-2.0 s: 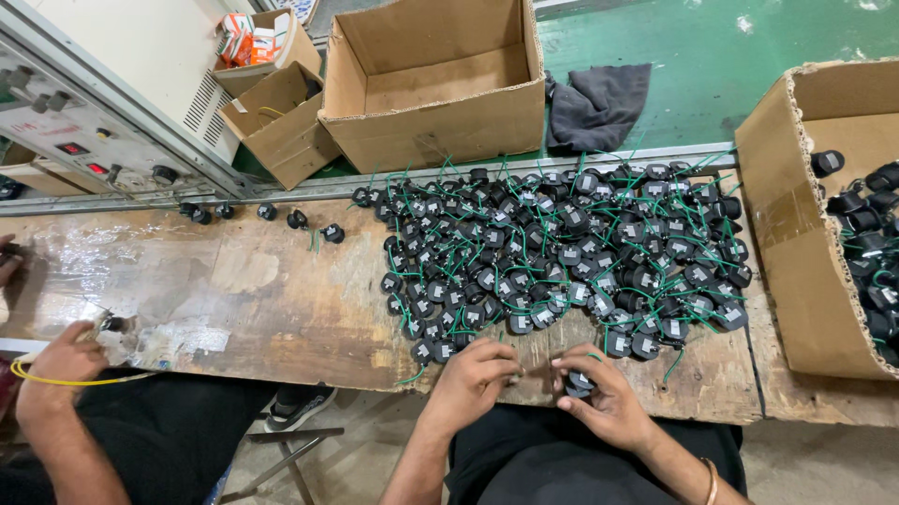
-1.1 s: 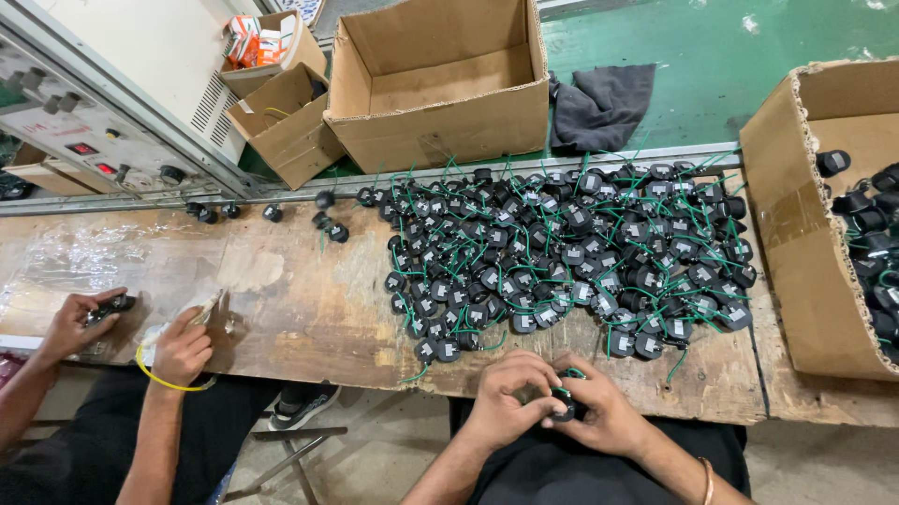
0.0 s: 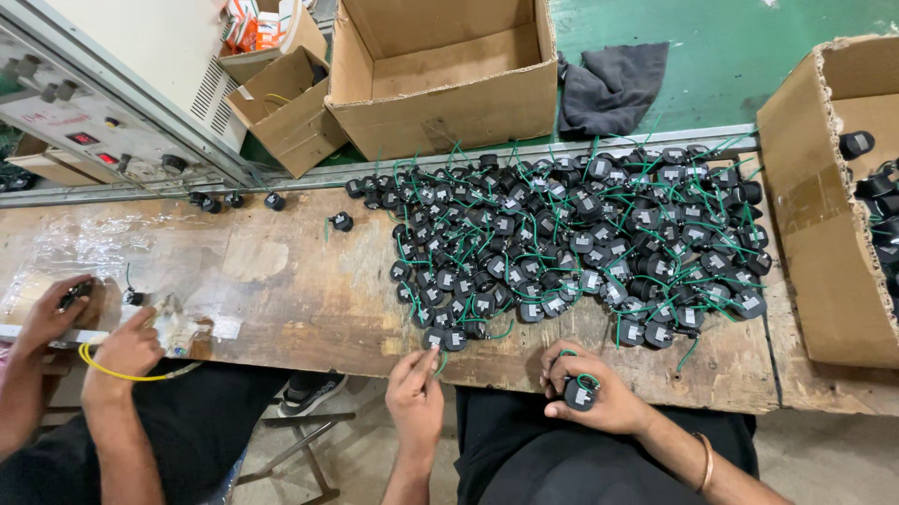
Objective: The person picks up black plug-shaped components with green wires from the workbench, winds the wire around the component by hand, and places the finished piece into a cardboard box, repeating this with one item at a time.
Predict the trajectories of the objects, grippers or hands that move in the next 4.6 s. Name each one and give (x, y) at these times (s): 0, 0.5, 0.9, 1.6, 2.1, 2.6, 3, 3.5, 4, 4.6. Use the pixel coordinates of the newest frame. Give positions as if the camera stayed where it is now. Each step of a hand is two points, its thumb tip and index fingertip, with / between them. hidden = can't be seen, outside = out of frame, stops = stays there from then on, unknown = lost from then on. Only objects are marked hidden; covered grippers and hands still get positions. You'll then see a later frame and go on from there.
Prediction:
black plug component with green wire: (580, 394) (584, 385) (580, 395) (582, 399) (607, 373) (610, 367) (607, 363) (608, 362) (604, 371) (617, 361)
black plug component with green wire: (434, 338) (477, 351) (554, 383) (553, 393) (577, 366) (585, 356) (587, 346) (585, 347) (580, 356) (594, 344)
black plug component with green wire: (454, 339) (454, 339) (454, 339) (454, 339) (459, 360) (496, 372) (565, 371) (572, 375) (564, 385) (486, 359)
left hand: (432, 371)/(433, 349) (469, 355)/(473, 348) (549, 357)/(556, 350) (532, 378)/(524, 369) (474, 361)/(455, 351) (501, 384)/(494, 375) (573, 369)/(566, 348) (549, 390)/(551, 382) (569, 376)/(544, 367) (485, 355)/(472, 356)
right hand: (545, 414)/(564, 395) (547, 400)/(549, 372) (545, 408)/(547, 370) (550, 410)/(543, 378) (580, 389)/(558, 363) (590, 381)/(568, 351) (587, 375)/(568, 346) (588, 371)/(565, 344) (580, 382)/(558, 354) (610, 362)/(573, 343)

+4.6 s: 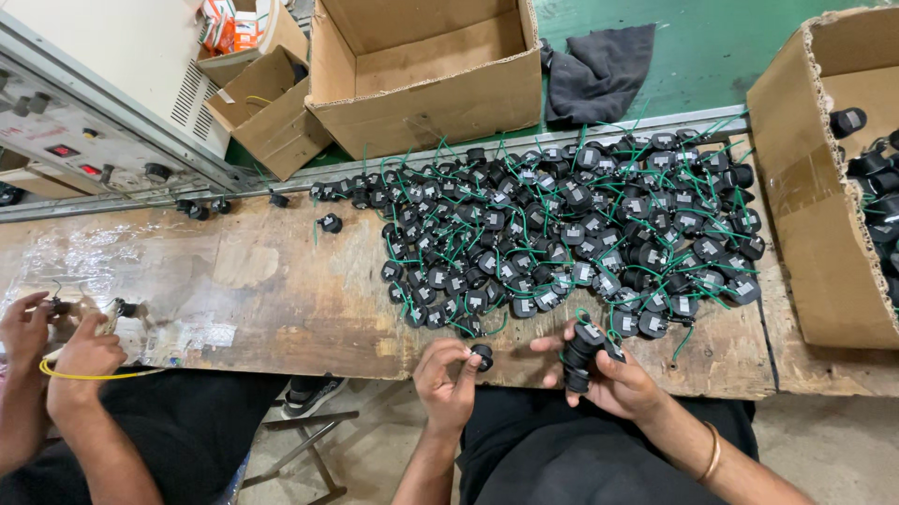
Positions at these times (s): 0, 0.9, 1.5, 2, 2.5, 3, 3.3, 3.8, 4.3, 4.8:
black plug component with green wire: (612, 353) (615, 337) (598, 360) (597, 365) stops
black plug component with green wire: (589, 337) (601, 326) (574, 343) (570, 349) stops
black plug component with green wire: (480, 358) (495, 353) (555, 369) (553, 377) (551, 382) stops
left hand: (480, 353)/(467, 354) (497, 349)/(492, 344) (554, 356)/(549, 344) (452, 338)/(450, 323) (457, 337)/(460, 325) (460, 337)/(463, 326) (460, 337)/(463, 326) (459, 337)/(463, 326) (459, 335)/(461, 325) (441, 329)/(442, 322)
right hand: (605, 354)/(568, 336) (626, 342)/(584, 325) (572, 377)/(554, 339) (571, 391)/(551, 354) (569, 392)/(550, 354) stops

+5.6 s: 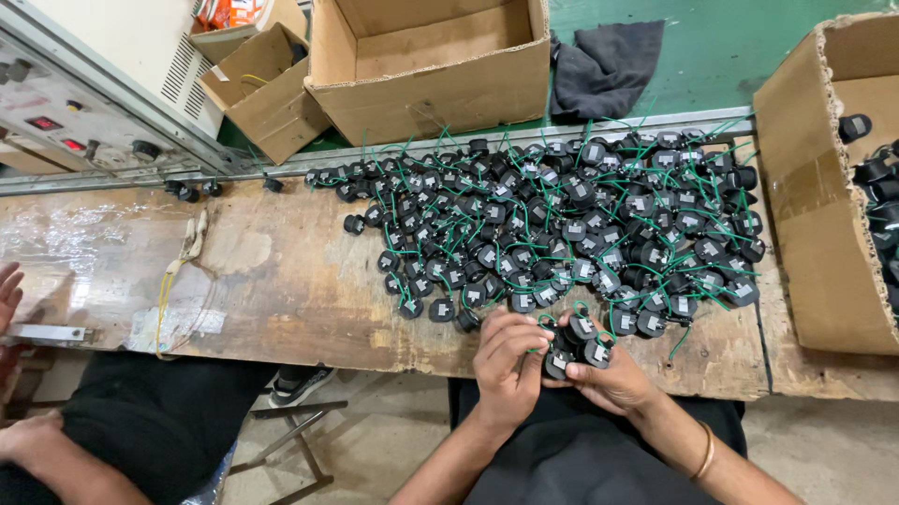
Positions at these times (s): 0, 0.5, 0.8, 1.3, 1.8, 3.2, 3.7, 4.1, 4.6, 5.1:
black plug component with green wire: (598, 352) (583, 370) (596, 354) (581, 370) (605, 352) (582, 362) (579, 363) (577, 363) (571, 372) (572, 378)
black plug component with green wire: (582, 327) (573, 345) (589, 326) (576, 347) (589, 328) (560, 339) (560, 337) (560, 336) (559, 345) (566, 353)
black plug component with green wire: (559, 363) (550, 357) (550, 356) (540, 355) (571, 365) hidden hidden hidden hidden hidden
black plug component with green wire: (441, 310) (441, 310) (441, 310) (441, 310) (442, 309) (549, 366) (550, 360) (547, 361) (540, 365) (541, 373)
left hand: (546, 343)/(545, 343) (545, 363)/(535, 350) (524, 372)/(529, 352) (536, 356)/(520, 353) (464, 325)/(453, 315) (546, 349)/(543, 338) (547, 369)/(541, 353) (543, 363)/(530, 358) (538, 364)/(524, 352) (541, 362)/(525, 361)
right hand: (569, 370)/(563, 323) (547, 377)/(558, 334) (558, 369)/(567, 322) (542, 378)/(558, 337) (592, 362)/(568, 320) (564, 382)/(543, 322) (552, 382)/(542, 324) (544, 383)/(542, 323) stops

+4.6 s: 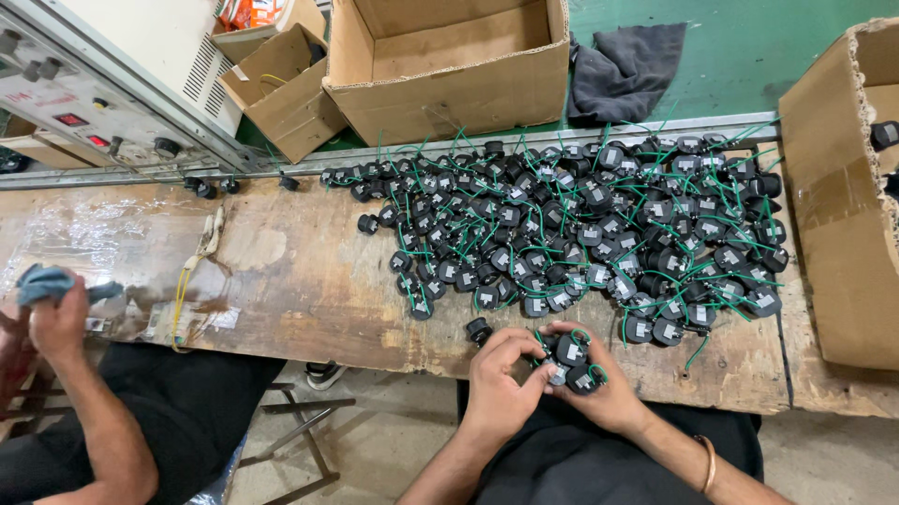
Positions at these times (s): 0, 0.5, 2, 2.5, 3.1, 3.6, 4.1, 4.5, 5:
black plug component with green wire: (583, 379) (584, 385) outside hidden hidden hidden hidden hidden hidden
black plug component with green wire: (478, 331) (478, 331) (464, 333) (446, 322) (538, 366) (543, 378) stops
left hand: (550, 370)/(536, 357) (553, 368)/(537, 366) (490, 333)/(461, 318) (466, 316)/(449, 313) (533, 348)/(532, 346) (532, 353)/(536, 341) (537, 362)/(540, 354) stops
right hand: (546, 390)/(555, 328) (549, 390)/(558, 333) outside (631, 366)/(641, 338) (535, 381)/(530, 328) (533, 393)/(533, 371) stops

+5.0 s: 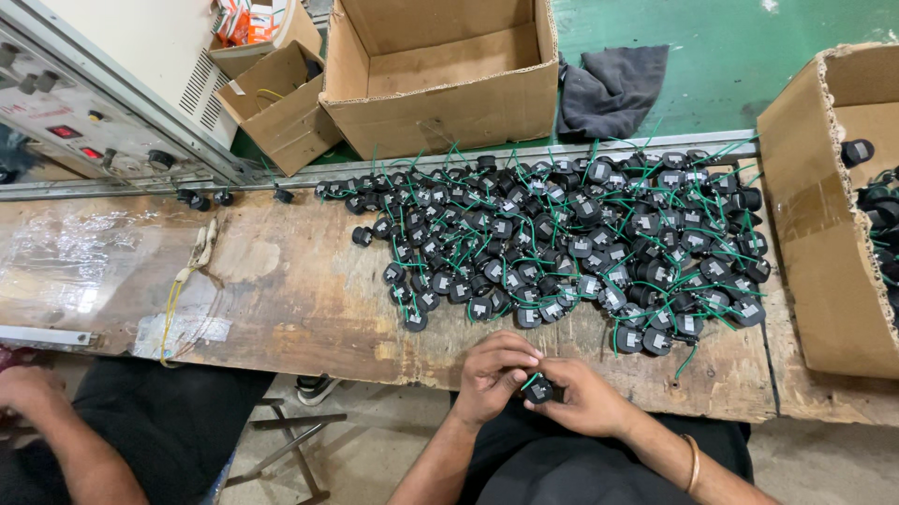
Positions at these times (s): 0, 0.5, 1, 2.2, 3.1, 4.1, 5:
black plug component with green wire: (538, 389) (538, 390) (539, 392) (554, 365) (556, 369) (547, 392) (546, 387)
black plug component with green wire: hidden hidden hidden (482, 311) (491, 325) (452, 326) (452, 326)
left hand: (532, 374)/(535, 363) (537, 366)/(535, 360) (540, 363)/(539, 358) (470, 311)/(468, 301) (506, 354)/(502, 339) (540, 372)/(551, 360) (497, 371)/(489, 365)
right hand: (529, 406)/(530, 383) (529, 408)/(522, 377) (531, 410)/(531, 384) (543, 381)/(538, 329) (552, 385)/(562, 307) (544, 393)/(549, 340) (540, 399)/(547, 357)

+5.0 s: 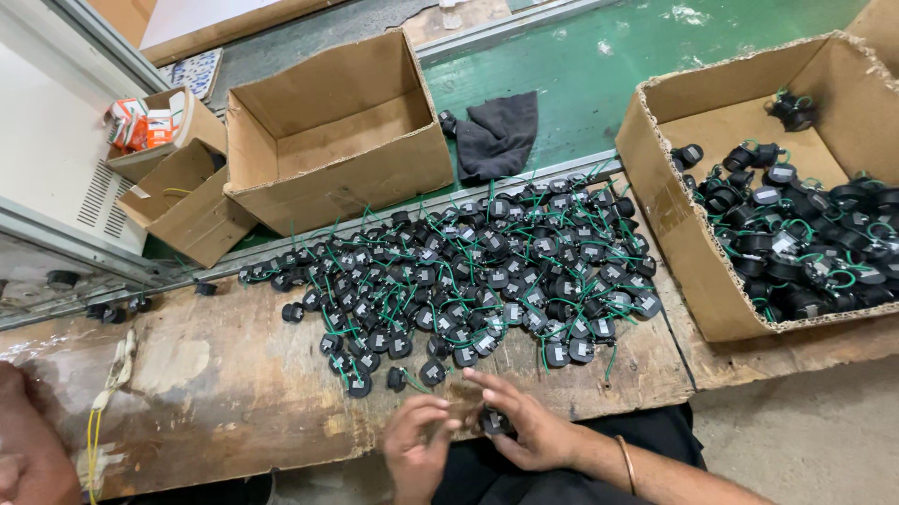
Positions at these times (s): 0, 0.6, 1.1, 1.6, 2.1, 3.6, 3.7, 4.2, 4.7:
black plug component with green wire: (493, 419) (491, 430) (492, 422) (485, 422) hidden (502, 419) (518, 411) (511, 428) (515, 418)
black plug component with green wire: (398, 379) (394, 395) (481, 409) (475, 413) hidden hidden hidden hidden hidden
black plug component with green wire: (433, 373) (433, 373) (433, 373) (433, 373) (435, 375) hidden hidden hidden (500, 411)
black plug component with green wire: hidden hidden hidden (438, 347) (438, 347) (438, 347) (438, 347) (415, 384) (427, 379)
left hand: (448, 416)/(438, 412) (401, 391)/(391, 389) (484, 401)/(488, 393) (481, 409)/(464, 413) (443, 385)/(425, 368) (457, 399)/(447, 396) (433, 379)/(423, 371) (433, 371)/(415, 366) (418, 405)/(437, 384)
right hand: (494, 433)/(485, 391) (481, 431)/(462, 414) (490, 440)/(478, 404) (483, 431)/(473, 408) (490, 436)/(473, 429) (486, 436)/(491, 412) (487, 435)/(499, 411) (481, 450)/(494, 430) (485, 436)/(490, 414)

